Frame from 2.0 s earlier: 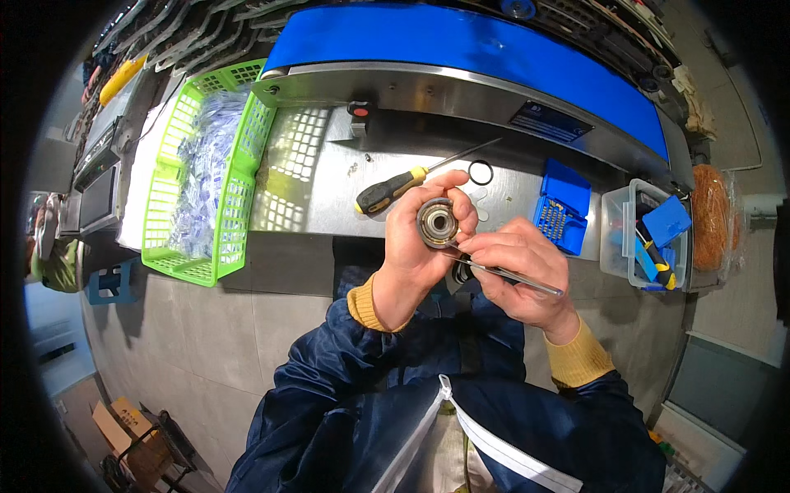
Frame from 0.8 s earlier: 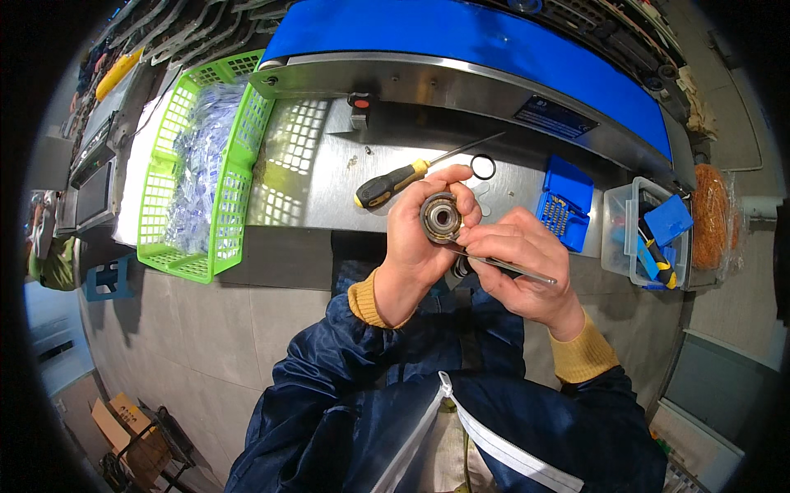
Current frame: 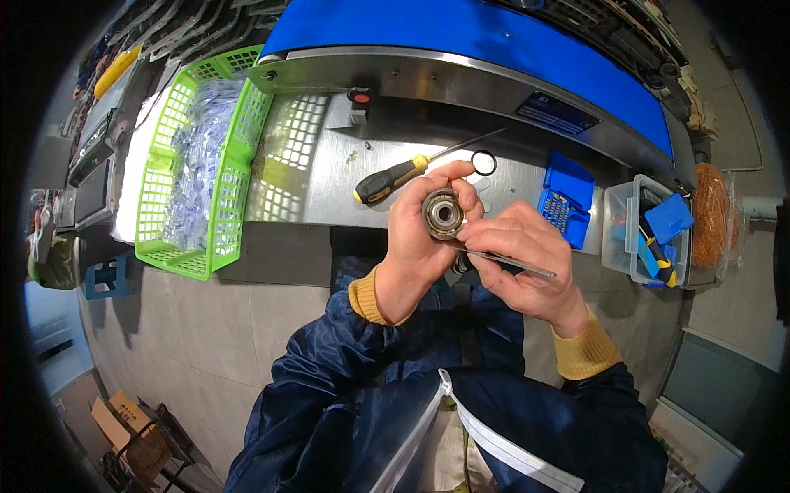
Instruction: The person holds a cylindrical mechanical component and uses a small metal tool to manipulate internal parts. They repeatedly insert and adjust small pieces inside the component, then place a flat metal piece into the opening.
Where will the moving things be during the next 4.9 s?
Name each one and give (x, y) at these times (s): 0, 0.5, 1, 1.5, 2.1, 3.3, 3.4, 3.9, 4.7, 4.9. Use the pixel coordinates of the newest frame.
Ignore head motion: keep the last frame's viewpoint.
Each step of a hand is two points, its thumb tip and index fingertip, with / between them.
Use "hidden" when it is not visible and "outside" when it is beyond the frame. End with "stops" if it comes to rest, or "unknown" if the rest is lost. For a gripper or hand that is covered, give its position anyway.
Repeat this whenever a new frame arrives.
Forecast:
cylindrical metal lock core: (443, 214) (444, 213) (445, 213) (447, 214) (448, 215) (434, 186) stops
metal tweezers: (504, 260) (503, 269) (504, 248) (507, 239) (502, 247) (494, 266) (493, 266) (493, 265) (498, 263) (500, 265)
left hand: (437, 175)/(467, 165) (436, 174)/(467, 165) (434, 176)/(469, 166) (439, 177)/(470, 165) (439, 177)/(471, 166) (426, 155)/(442, 138) (421, 156)/(439, 138) (428, 153)/(441, 136) unknown
right hand: (478, 261)/(472, 241) (477, 261)/(472, 243) (477, 253)/(473, 237) (482, 250)/(475, 229) (479, 254)/(472, 234) (469, 245)/(483, 237) stops

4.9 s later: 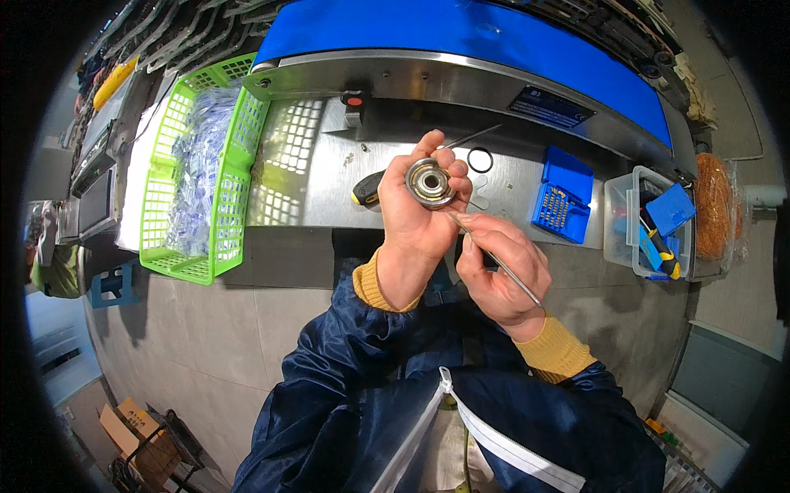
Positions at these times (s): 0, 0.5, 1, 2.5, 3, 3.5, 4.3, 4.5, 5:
cylindrical metal lock core: (430, 182) (438, 189) (440, 191) (445, 195) stops
metal tweezers: (496, 261) (509, 241) (509, 235) (504, 221) (502, 220) (502, 237) (503, 206) (503, 198) (508, 211)
left hand: (417, 154)/(433, 135) (428, 154)/(451, 139) (426, 153)/(452, 140) (430, 159)/(459, 146) (433, 161)/(458, 145) (430, 157)/(460, 145) (438, 162)/(465, 148) stops
right hand: (465, 237)/(478, 228) (477, 235)/(479, 218) (476, 232)/(477, 214) (481, 231)/(476, 212) (480, 228)/(473, 208) (479, 232)/(470, 217) (484, 226)/(482, 211) (487, 222)/(474, 202) (484, 227)/(479, 208)

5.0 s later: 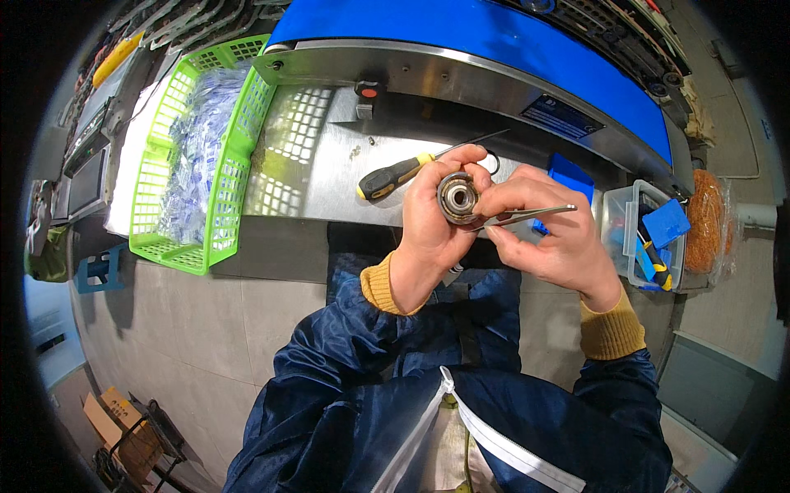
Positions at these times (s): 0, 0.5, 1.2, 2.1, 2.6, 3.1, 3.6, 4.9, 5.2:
cylindrical metal lock core: (459, 198) (459, 198) (440, 176) (444, 177) (410, 169) (397, 177) (410, 174) (418, 175) (419, 175)
metal tweezers: (521, 216) (518, 224) (517, 252) (512, 252) (541, 211) (490, 205) (502, 252) (480, 246) (481, 245)
left hand: (446, 162)/(474, 150) (447, 160)/(474, 150) (430, 143)/(451, 125) (427, 138)/(451, 124) (393, 138)/(411, 120) (385, 150)/(398, 130) (402, 146)/(414, 126) (404, 145)/(420, 126) (406, 146)/(422, 126)
right hand: (496, 230)/(494, 211) (491, 236)/(489, 215) (484, 236)/(499, 225) (481, 230)/(495, 223) (520, 206)/(525, 196) (470, 206)/(474, 197) (472, 233)/(483, 227) (452, 225)/(465, 219) (452, 223)/(467, 215)

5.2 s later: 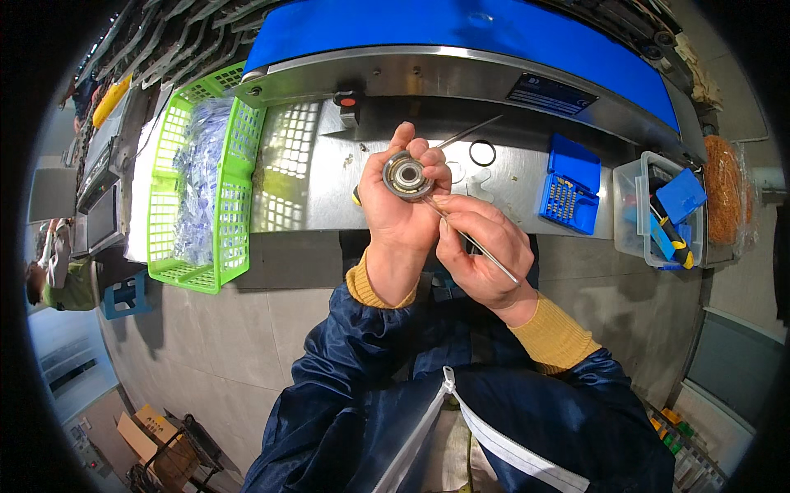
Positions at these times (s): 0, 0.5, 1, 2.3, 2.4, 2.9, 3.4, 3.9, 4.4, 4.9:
cylindrical metal lock core: (407, 176) (409, 175) (406, 176) (396, 190) (396, 190) (400, 190) (402, 189) (403, 190) (406, 187) (422, 172)
metal tweezers: (473, 242) (478, 245) (492, 256) (589, 200) (587, 200) (586, 202) (593, 204) (588, 203) (593, 201) (514, 221)
left hand: (391, 149)/(403, 127) (391, 149)/(403, 126) (392, 146)/(400, 128) (387, 159)/(397, 137) (387, 158)/(397, 137) (391, 159)/(399, 138) (394, 159)/(402, 139) (394, 158)/(402, 138) (395, 155)/(406, 136) (408, 145)/(419, 125)
right hand: (442, 222)/(453, 212) (449, 225)/(458, 218) (460, 231)/(468, 224) (574, 206)/(575, 201) (573, 205)/(574, 201) (573, 209)/(572, 202) (578, 210)/(581, 208) (573, 209)/(575, 207) (580, 206)/(579, 196) (491, 222)/(496, 206)

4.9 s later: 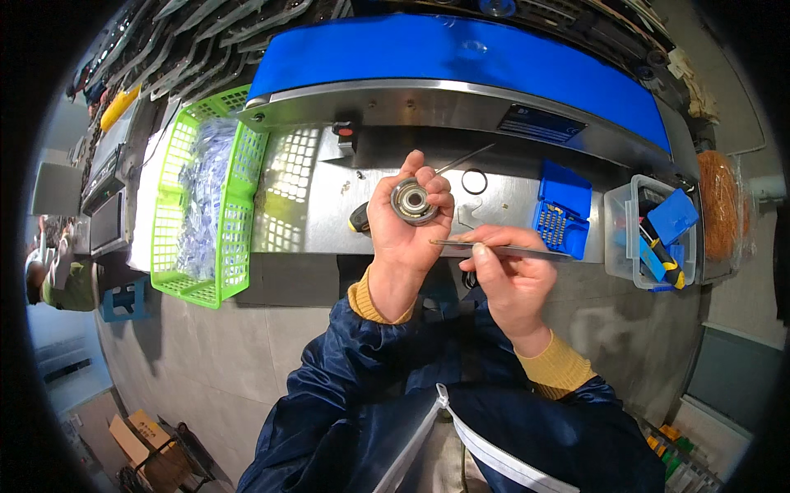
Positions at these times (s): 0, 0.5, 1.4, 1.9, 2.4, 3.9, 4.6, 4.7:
cylindrical metal lock core: (415, 201) (413, 201) (413, 200) (415, 200) (416, 200) (402, 203) (386, 211) (386, 211)
metal tweezers: (500, 249) (498, 255) (490, 248) (486, 259) (487, 260) (528, 239) (480, 244) (479, 245)
left hand: (402, 174)/(412, 155) (401, 176)/(411, 155) (400, 174)/(413, 154) (404, 176)/(415, 155) (399, 173)/(413, 153) (388, 177)/(398, 157) (372, 186)/(381, 165) (373, 186)/(382, 165)
right hand: (477, 250)/(483, 235) (464, 249)/(473, 234) (455, 239)/(463, 226) (450, 245)/(464, 232) (453, 244)/(466, 232) (500, 238)/(508, 225) (462, 241)/(465, 232) (463, 241)/(465, 232)

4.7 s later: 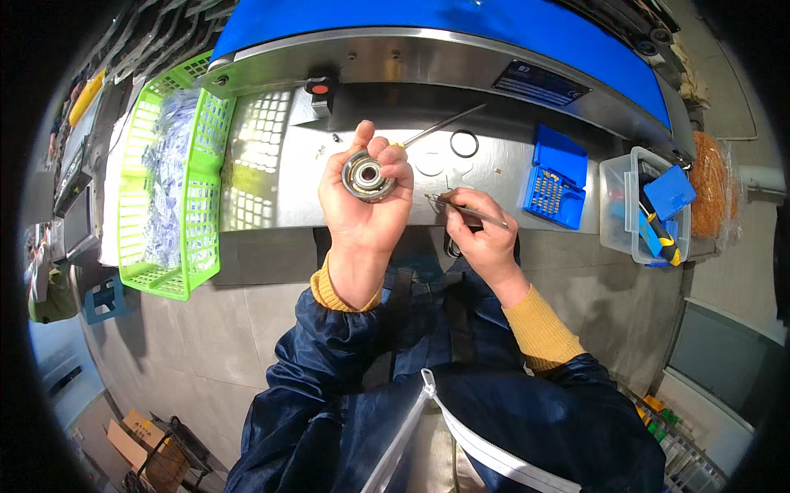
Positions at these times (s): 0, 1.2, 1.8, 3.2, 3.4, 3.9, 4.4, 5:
cylindrical metal lock core: (368, 176) (384, 173) (386, 175) (392, 176) stops
metal tweezers: (470, 212) (469, 228) (469, 217) (468, 223) (470, 230) (478, 230) (487, 202) (484, 205)
tiny brass pin: (433, 198) (403, 203) (404, 197) (407, 197) (408, 198) hidden hidden hidden
left hand: (353, 149)/(363, 125) (371, 151)/(381, 125) (374, 151)/(385, 124) (379, 150)/(391, 125) (379, 150)/(391, 123) (376, 146)/(390, 123) (381, 146)/(396, 123) (382, 147)/(396, 124)
right hand: (452, 209)/(454, 198) (432, 219)/(438, 204) (430, 211)/(437, 196) (432, 215)/(440, 202) (431, 217)/(441, 205) (440, 217)/(450, 201) (452, 202)/(456, 188) (448, 209)/(452, 195)

